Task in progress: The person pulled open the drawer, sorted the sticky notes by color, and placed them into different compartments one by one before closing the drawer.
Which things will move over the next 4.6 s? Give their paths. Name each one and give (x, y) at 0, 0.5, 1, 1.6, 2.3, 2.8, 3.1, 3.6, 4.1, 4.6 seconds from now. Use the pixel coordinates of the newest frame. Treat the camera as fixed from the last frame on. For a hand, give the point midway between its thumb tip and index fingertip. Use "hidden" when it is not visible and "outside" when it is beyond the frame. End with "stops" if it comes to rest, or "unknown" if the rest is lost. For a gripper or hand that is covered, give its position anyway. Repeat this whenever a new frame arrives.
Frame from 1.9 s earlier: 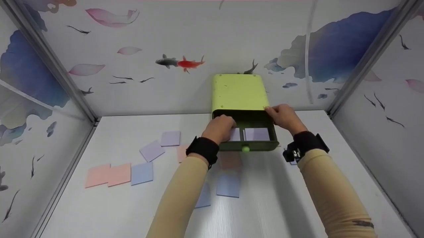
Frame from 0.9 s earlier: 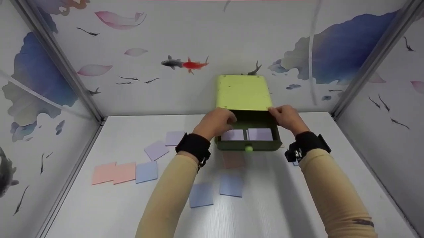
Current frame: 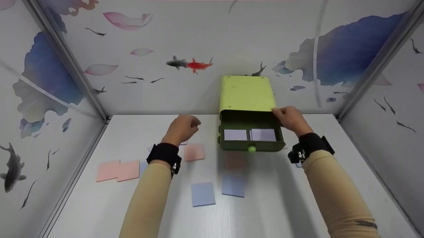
purple sticky note pad: (182, 142) (182, 142) (182, 142) (179, 134) (180, 139) (184, 144) (186, 146) stops
left hand: (202, 127) (190, 140) (187, 144) (189, 147) (189, 149) (186, 148) (186, 148) (186, 151) (188, 146) (189, 144)

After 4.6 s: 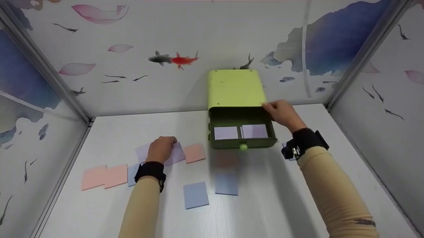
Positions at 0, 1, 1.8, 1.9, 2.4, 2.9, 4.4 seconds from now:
purple sticky note pad: (174, 153) (178, 139) (194, 123) (195, 120) (209, 112) (227, 119) (230, 132)
left hand: (179, 144) (182, 131) (198, 115) (199, 112) (211, 104) (230, 110) (231, 126)

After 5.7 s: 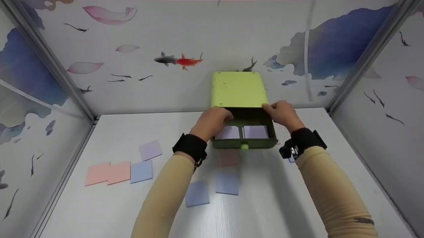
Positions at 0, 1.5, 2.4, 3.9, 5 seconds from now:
purple sticky note pad: (150, 150) hidden (153, 147) (173, 156) (173, 161)
left hand: (231, 121) (177, 138) (161, 156) (178, 155) (177, 153)

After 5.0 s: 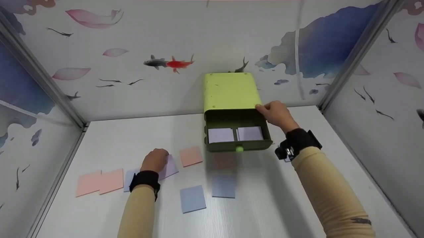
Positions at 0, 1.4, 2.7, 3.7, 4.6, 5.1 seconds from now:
purple sticky note pad: (167, 167) (175, 139) (216, 122) (225, 134) stops
left hand: (171, 158) (179, 128) (221, 107) (227, 123) (227, 127) (229, 126)

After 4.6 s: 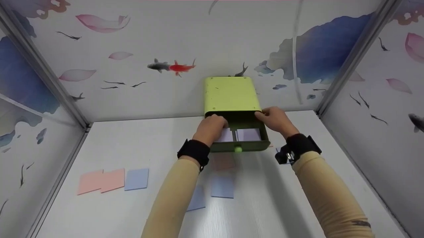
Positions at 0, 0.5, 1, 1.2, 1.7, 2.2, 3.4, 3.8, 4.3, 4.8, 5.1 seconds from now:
green drawer with divider: (237, 138) (237, 138) (237, 138) (237, 138) (237, 138) (237, 138) (237, 136) (236, 131) (234, 123) (233, 118) (233, 116)
left hand: (227, 128) (228, 128) (226, 114) (221, 109) (217, 112) (216, 112) (217, 109) (217, 108) stops
right hand: (260, 118) (261, 119) (262, 119) (267, 121) (271, 147) (247, 163) (237, 152) (237, 144) (234, 134) (234, 127) (233, 123)

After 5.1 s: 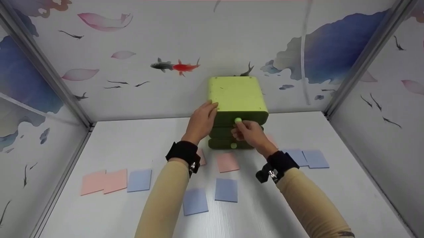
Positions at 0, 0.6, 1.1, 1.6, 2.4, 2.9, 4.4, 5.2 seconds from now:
empty green drawer: (230, 133) (230, 133) (235, 134) (235, 134) (237, 138) (238, 144) (239, 154) (240, 154)
right hand: (238, 125) (240, 135) (238, 141) (238, 140) (241, 150) (241, 156) (242, 173) (267, 180)

